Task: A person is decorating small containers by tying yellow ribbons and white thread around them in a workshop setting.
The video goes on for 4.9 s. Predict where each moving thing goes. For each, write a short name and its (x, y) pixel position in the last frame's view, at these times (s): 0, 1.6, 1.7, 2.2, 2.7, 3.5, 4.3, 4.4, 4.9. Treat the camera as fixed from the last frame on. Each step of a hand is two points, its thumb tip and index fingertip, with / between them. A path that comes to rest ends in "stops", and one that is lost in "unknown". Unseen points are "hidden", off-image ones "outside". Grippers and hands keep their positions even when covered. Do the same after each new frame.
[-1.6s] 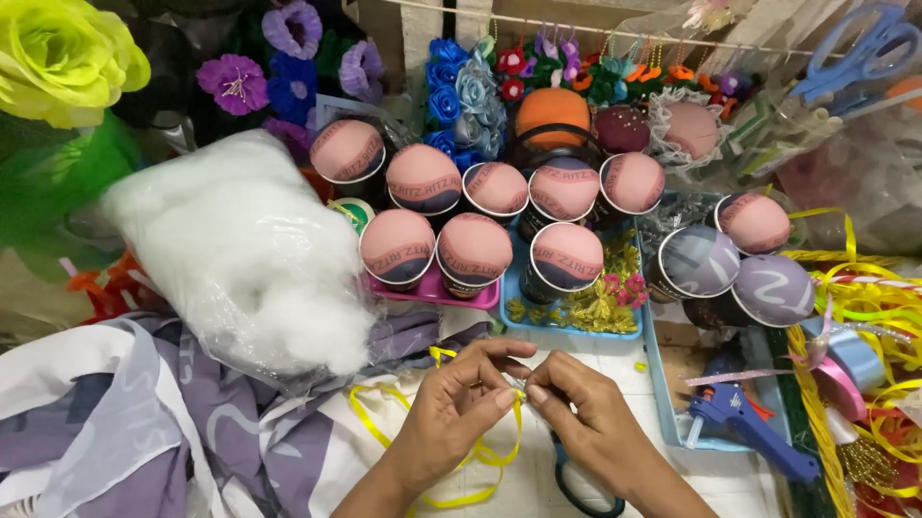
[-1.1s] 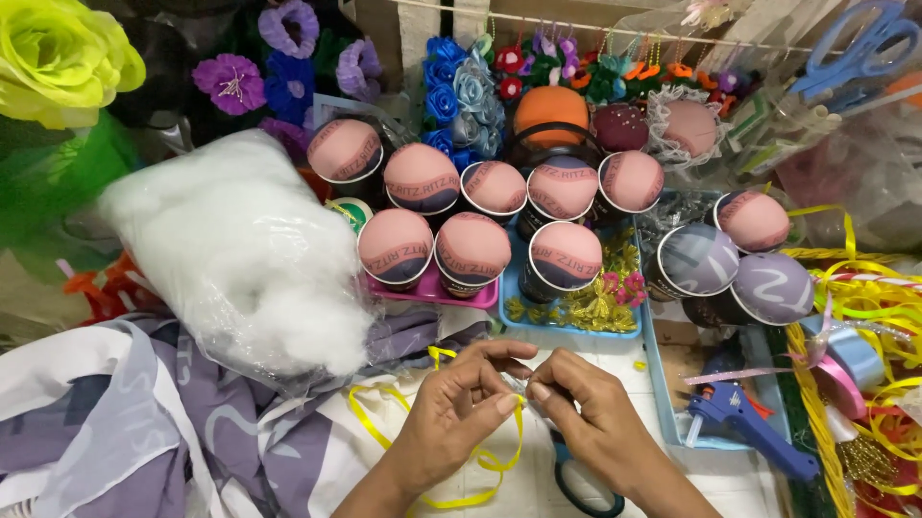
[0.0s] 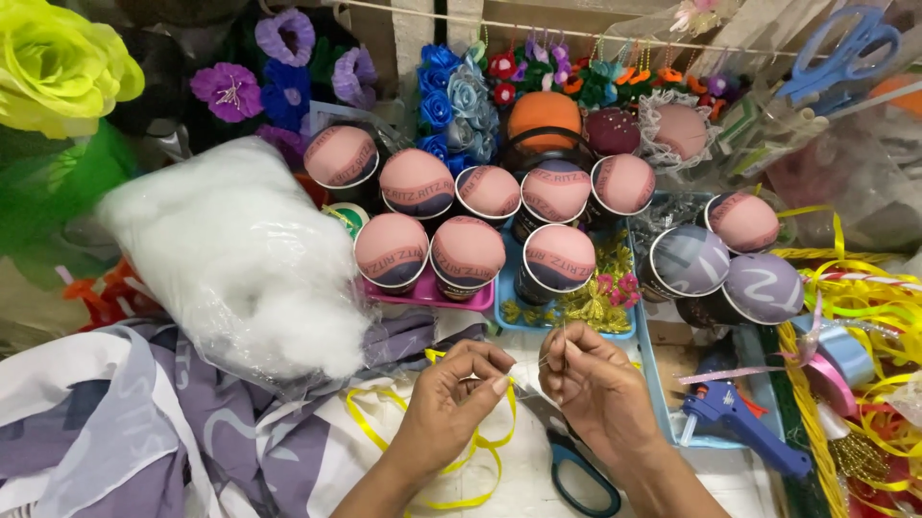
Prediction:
thin yellow ribbon: (490, 443) (468, 428) (469, 428) (477, 428) (486, 440) (471, 419) (472, 397) (475, 397) (492, 429)
sewing needle with white thread: (555, 342) hidden hidden hidden hidden hidden hidden hidden (527, 362)
left hand: (505, 381)/(503, 391) (475, 349)/(486, 357) (479, 354)/(491, 366) (489, 369)/(494, 378) (503, 379)/(501, 385) (509, 382)/(511, 374) (507, 375)/(512, 369) (510, 379)/(515, 366) (495, 364)/(498, 365)
right hand: (566, 348)/(561, 354) (871, 377)/(868, 387) (793, 363)/(792, 372) (538, 368)/(516, 344) (527, 377)/(522, 378) (522, 374)/(517, 386) (524, 373)/(514, 384) (526, 372)/(517, 382) (536, 358)/(519, 363)

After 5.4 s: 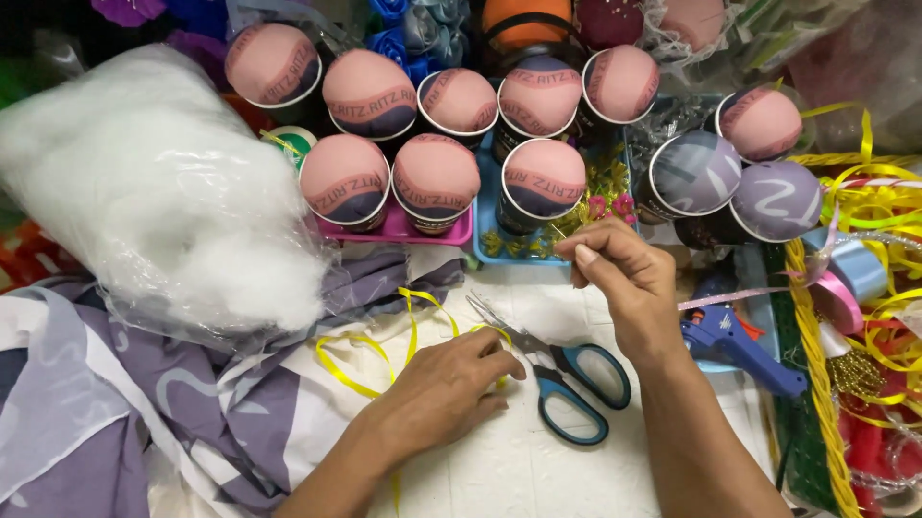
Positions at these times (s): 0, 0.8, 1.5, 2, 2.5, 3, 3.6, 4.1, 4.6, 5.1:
thin yellow ribbon: (412, 345) (481, 385) (484, 394) (486, 397) (498, 394) (497, 391) (497, 392) (496, 393) (488, 391) (479, 377)
sewing needle with white thread: (559, 235) (551, 255) (505, 328) (524, 331) (542, 343) (542, 333) (538, 330) (539, 324) (538, 320) hidden
left hand: (503, 400)/(515, 375) (487, 340)/(483, 323) (477, 321)/(489, 295) (496, 337)/(495, 292) (510, 348)/(510, 323) (492, 323)/(494, 325) (506, 344)/(504, 322) (484, 320)/(502, 322) (471, 306)/(483, 315) (472, 303)/(481, 314)
right hand: (576, 252)/(560, 252) (564, 266)/(545, 268) (513, 327)/(517, 343) (537, 329)/(529, 353) (545, 316)/(530, 334) (551, 303)/(540, 321) (544, 304)/(533, 322) (545, 298)/(533, 316) (546, 299)/(536, 314) (536, 293)/(527, 310)

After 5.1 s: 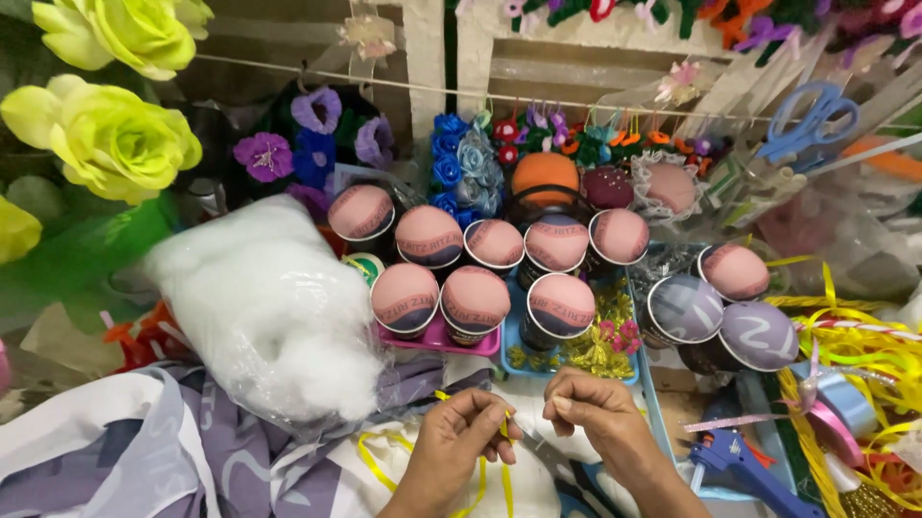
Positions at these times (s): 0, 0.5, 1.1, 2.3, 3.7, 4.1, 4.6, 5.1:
thin yellow ribbon: (506, 478) (483, 463) (484, 465) (525, 459) (538, 469) (536, 471) (535, 479) (526, 481)
left hand: (501, 406)/(509, 417) (485, 392)/(493, 405) (495, 399)/(503, 409) (508, 413)/(512, 421) (511, 418)/(514, 423) (511, 423)/(517, 423) (513, 419)/(521, 421) (509, 415)/(518, 416)
right hand: (556, 400)/(549, 416) (538, 405)/(533, 422) (537, 410)/(524, 382) (520, 412)/(522, 429) (550, 411)/(529, 390) (535, 417)/(531, 373) (541, 408)/(547, 423) (539, 419)/(545, 437)

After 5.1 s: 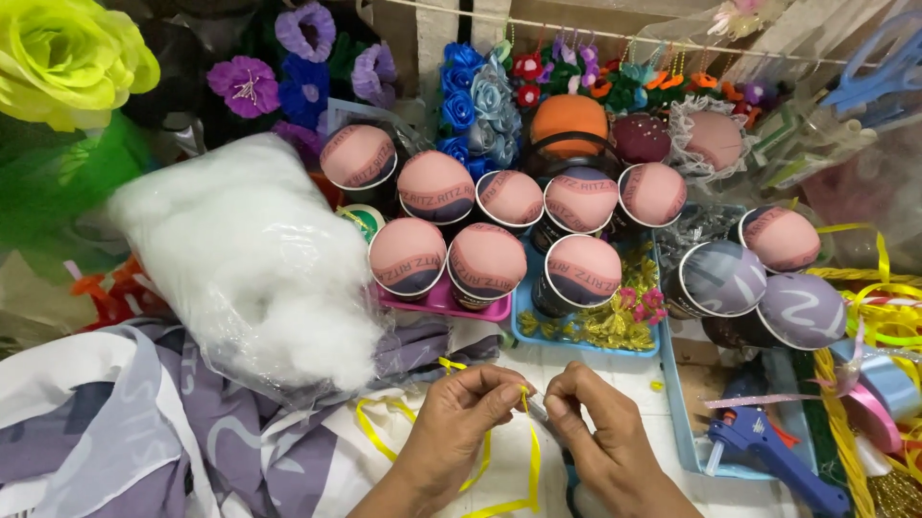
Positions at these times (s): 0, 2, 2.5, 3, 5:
thin yellow ribbon: (534, 460) (534, 482) (535, 453) (560, 509) (569, 477)
left hand: (519, 390)/(528, 390) (509, 368)/(504, 372) (538, 329)/(535, 333) (578, 347)/(574, 346) (596, 308)/(590, 309)

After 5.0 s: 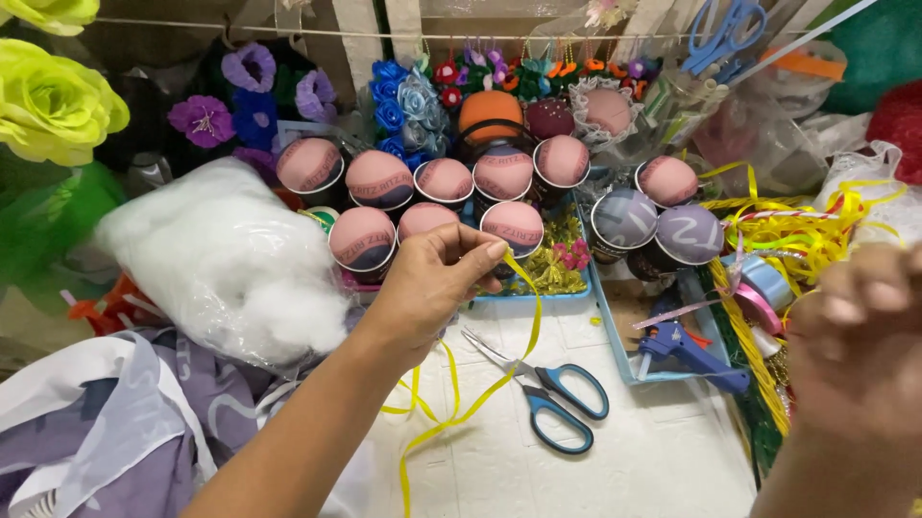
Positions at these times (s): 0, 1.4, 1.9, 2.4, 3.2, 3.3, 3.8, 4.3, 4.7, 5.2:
thin yellow ribbon: (504, 380) (514, 384) (427, 363) (539, 378) (501, 423) (498, 421) (496, 412) (482, 416) (483, 416) (430, 405)
sewing needle with white thread: hidden hidden hidden hidden (520, 342) (520, 342) (528, 329) (538, 314) (545, 302) (678, 228)
left hand: (504, 245)/(503, 249) (527, 246)/(523, 255) (586, 331)/(575, 318) (513, 356)/(514, 360) (483, 384)/(483, 387) (478, 388)/(480, 392) (474, 370)/(474, 371) (463, 373)/(462, 376) (471, 389)/(471, 395) (373, 402)/(376, 399)
right hand: (885, 257)/(864, 263) (538, 382)/(541, 391) (510, 287)/(510, 302) (524, 338)/(523, 313) (615, 390)/(605, 391) (574, 354)/(571, 356) (521, 345)/(526, 350) (544, 342)/(546, 340) (565, 307)/(572, 304) (719, 237)/(715, 235)

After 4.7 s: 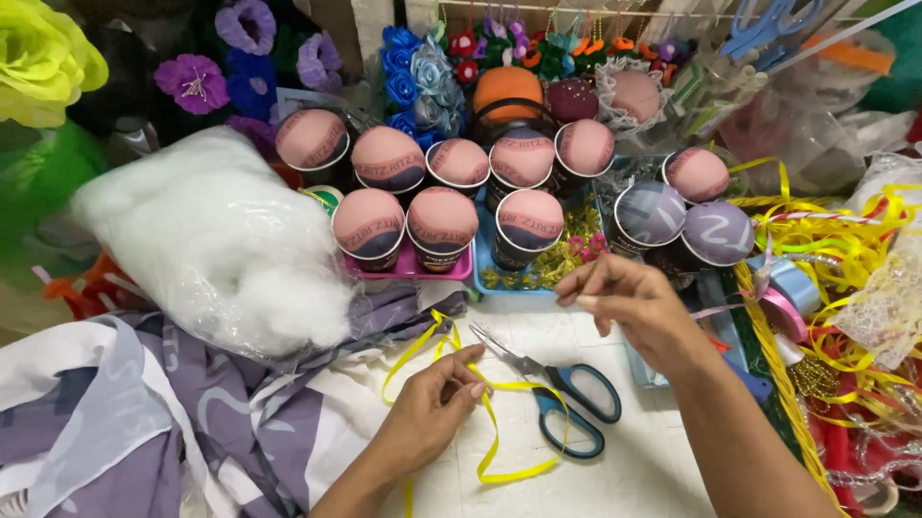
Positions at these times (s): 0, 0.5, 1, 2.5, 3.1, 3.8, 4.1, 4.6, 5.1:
thin yellow ribbon: (490, 414) (434, 401) (453, 379) (509, 332) (524, 334) stops
sewing needle with white thread: (565, 298) (738, 226) hidden (525, 244) stops
left hand: (479, 385)/(478, 391) (374, 396)/(377, 393) (440, 288)/(442, 289) (500, 256)/(506, 263) stops
right hand: (583, 303)/(591, 300) (775, 239)/(772, 235) unknown

